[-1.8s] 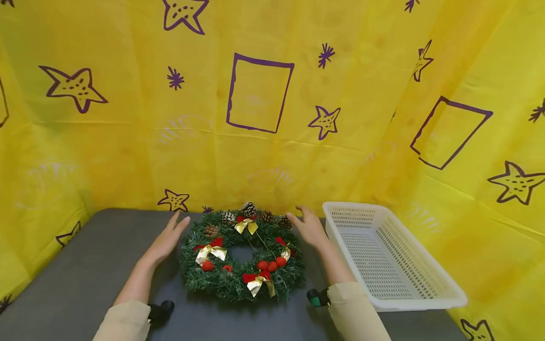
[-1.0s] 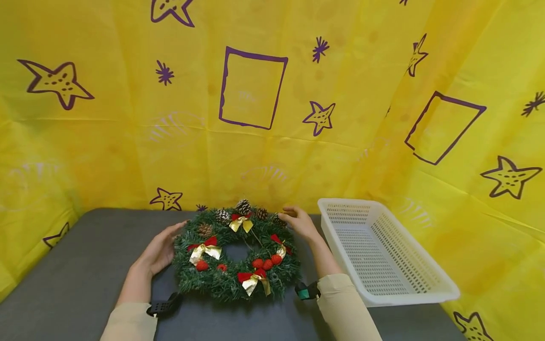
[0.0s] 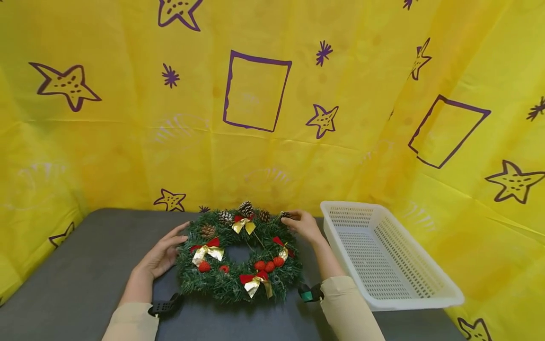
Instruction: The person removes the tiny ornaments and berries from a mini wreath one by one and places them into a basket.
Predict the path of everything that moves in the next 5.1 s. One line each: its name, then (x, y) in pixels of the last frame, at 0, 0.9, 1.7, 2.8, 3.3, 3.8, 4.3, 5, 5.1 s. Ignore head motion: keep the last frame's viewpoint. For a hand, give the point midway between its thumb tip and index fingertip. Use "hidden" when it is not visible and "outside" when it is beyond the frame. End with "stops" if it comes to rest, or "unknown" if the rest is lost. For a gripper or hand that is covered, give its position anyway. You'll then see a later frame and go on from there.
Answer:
small dark white-tipped pine cone: (285, 216) (295, 201) (325, 184) (350, 200) (353, 205) (351, 211) (350, 214) hidden hidden
right hand: (282, 217) (292, 200) (323, 183) (349, 200) (352, 206) (350, 213) (349, 216) (344, 206) (343, 204)

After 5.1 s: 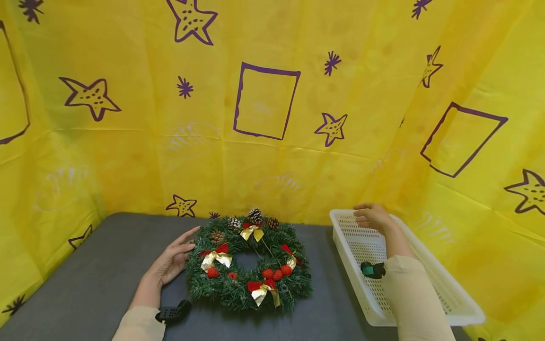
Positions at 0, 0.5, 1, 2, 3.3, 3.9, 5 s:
brown pine cone: (272, 224) (272, 224) (272, 224) (272, 224) (273, 223) (277, 219) (292, 205)
right hand: (353, 212) (338, 201) (310, 198) (274, 211) (272, 226) (275, 221) (290, 204)

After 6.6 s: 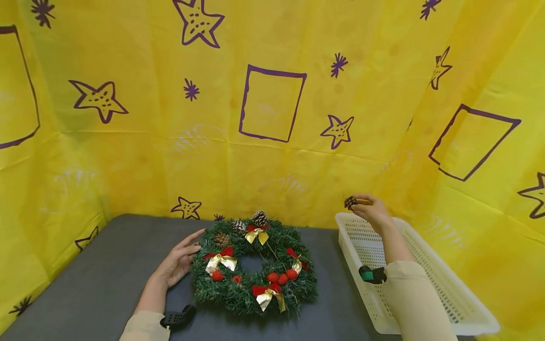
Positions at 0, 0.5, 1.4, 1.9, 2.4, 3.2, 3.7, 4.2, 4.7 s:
brown pine cone: (350, 203) (365, 211) (369, 231) (366, 236) (370, 241) stops
right hand: (351, 202) (365, 210) (368, 232) (366, 237) (366, 237) (367, 221) (352, 205) (332, 200) (309, 201)

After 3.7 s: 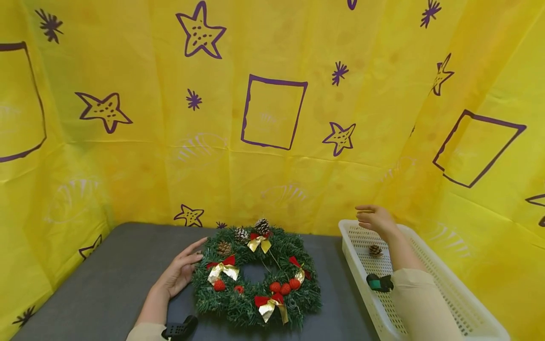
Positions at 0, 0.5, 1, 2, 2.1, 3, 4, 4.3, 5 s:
large white-tipped pine cone: (261, 226) (261, 226) (261, 226) (261, 226) (261, 226) (262, 226) (264, 225) (267, 222) (286, 208)
right hand: (355, 212) (335, 206) (311, 208) (272, 216) (270, 216) (260, 220) (261, 224) (264, 221) (286, 206)

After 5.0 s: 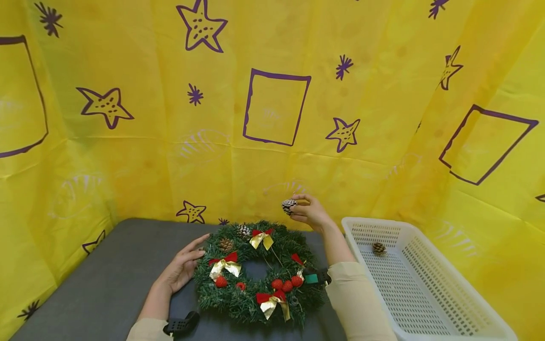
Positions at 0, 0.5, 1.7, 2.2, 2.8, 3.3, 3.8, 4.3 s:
large white-tipped pine cone: (289, 206) (306, 207) (343, 202) (361, 206) (374, 219) (378, 230) (378, 236) (372, 256)
right hand: (289, 204) (305, 204) (344, 199) (362, 203) (375, 216) (378, 229) (379, 234) (381, 236)

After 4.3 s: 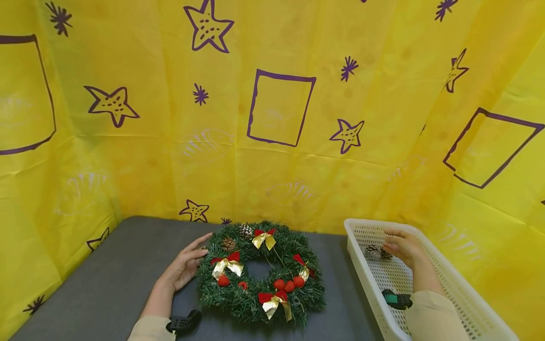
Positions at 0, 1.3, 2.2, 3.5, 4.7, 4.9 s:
right hand: (384, 238) (384, 225) (368, 206) (304, 200) (255, 211) (250, 215)

